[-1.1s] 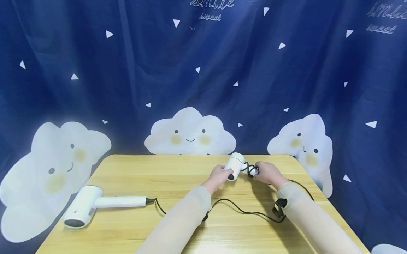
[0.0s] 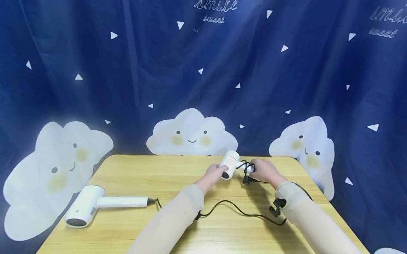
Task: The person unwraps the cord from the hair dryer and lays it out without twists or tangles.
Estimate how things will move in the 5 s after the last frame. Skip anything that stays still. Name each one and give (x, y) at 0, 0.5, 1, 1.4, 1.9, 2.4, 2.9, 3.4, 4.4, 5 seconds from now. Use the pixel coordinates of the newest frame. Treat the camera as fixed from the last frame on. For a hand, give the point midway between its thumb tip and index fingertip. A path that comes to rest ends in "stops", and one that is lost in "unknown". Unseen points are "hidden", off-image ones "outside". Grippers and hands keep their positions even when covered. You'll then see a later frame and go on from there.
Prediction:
white hair dryer with black cord: (233, 164) (228, 165) (222, 167) (217, 168) (211, 169) (205, 171) (203, 174) (199, 176) stops
left hand: (225, 168) (222, 170) (217, 171) (212, 173) (207, 173) (202, 175) (200, 177) (197, 179) (194, 181) (194, 182)
right hand: (251, 173) (246, 174) (241, 175) (235, 175) (229, 175) (224, 176) (222, 177) (218, 178) (214, 178) (214, 173)

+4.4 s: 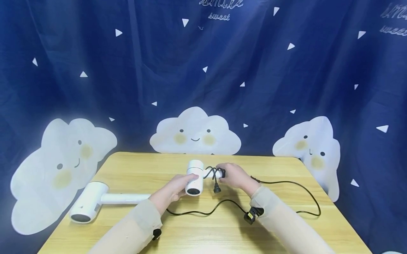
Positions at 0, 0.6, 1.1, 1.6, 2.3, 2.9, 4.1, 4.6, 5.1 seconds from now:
left hand: (197, 180) (197, 180) (196, 180) (196, 181) (195, 181) (195, 182) (192, 179) (190, 177) (189, 175)
right hand: (217, 177) (217, 172) (213, 171) (210, 174) (209, 172) (208, 170) (217, 166) (220, 169) (226, 178)

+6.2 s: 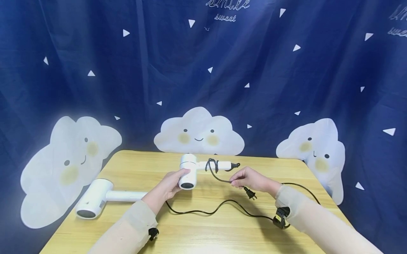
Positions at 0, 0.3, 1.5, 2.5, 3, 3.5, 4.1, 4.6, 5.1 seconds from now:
left hand: (188, 173) (188, 175) (188, 176) (186, 175) (185, 173) (183, 171) (180, 170) (180, 172) (181, 174)
right hand: (230, 185) (232, 187) (236, 154) (241, 157) (242, 167) (240, 176) (240, 179) (242, 167) (242, 150)

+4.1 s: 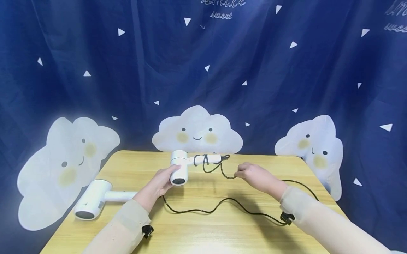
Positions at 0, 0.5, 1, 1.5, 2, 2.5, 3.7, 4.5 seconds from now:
right hand: (238, 177) (240, 166) (240, 148) (242, 137) (244, 139) (244, 147) (245, 163) (244, 164)

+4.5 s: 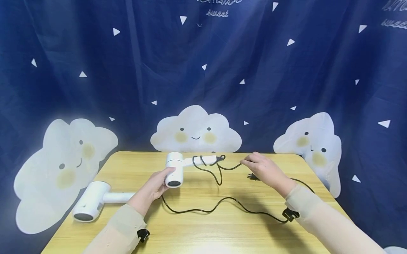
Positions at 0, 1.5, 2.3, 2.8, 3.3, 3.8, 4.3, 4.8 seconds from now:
right hand: (242, 163) (247, 133) (253, 145) (258, 156) (259, 169) (260, 181) (263, 187) (266, 189)

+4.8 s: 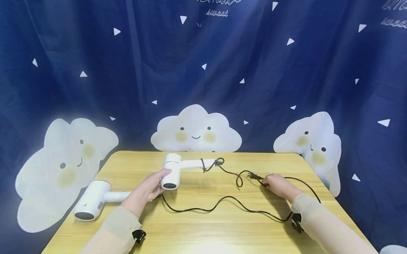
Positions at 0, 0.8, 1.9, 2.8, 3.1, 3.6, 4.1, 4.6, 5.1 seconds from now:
right hand: (266, 189) (269, 187) (264, 181) (238, 170) (231, 167) (222, 168) (220, 170) (220, 172) (226, 163)

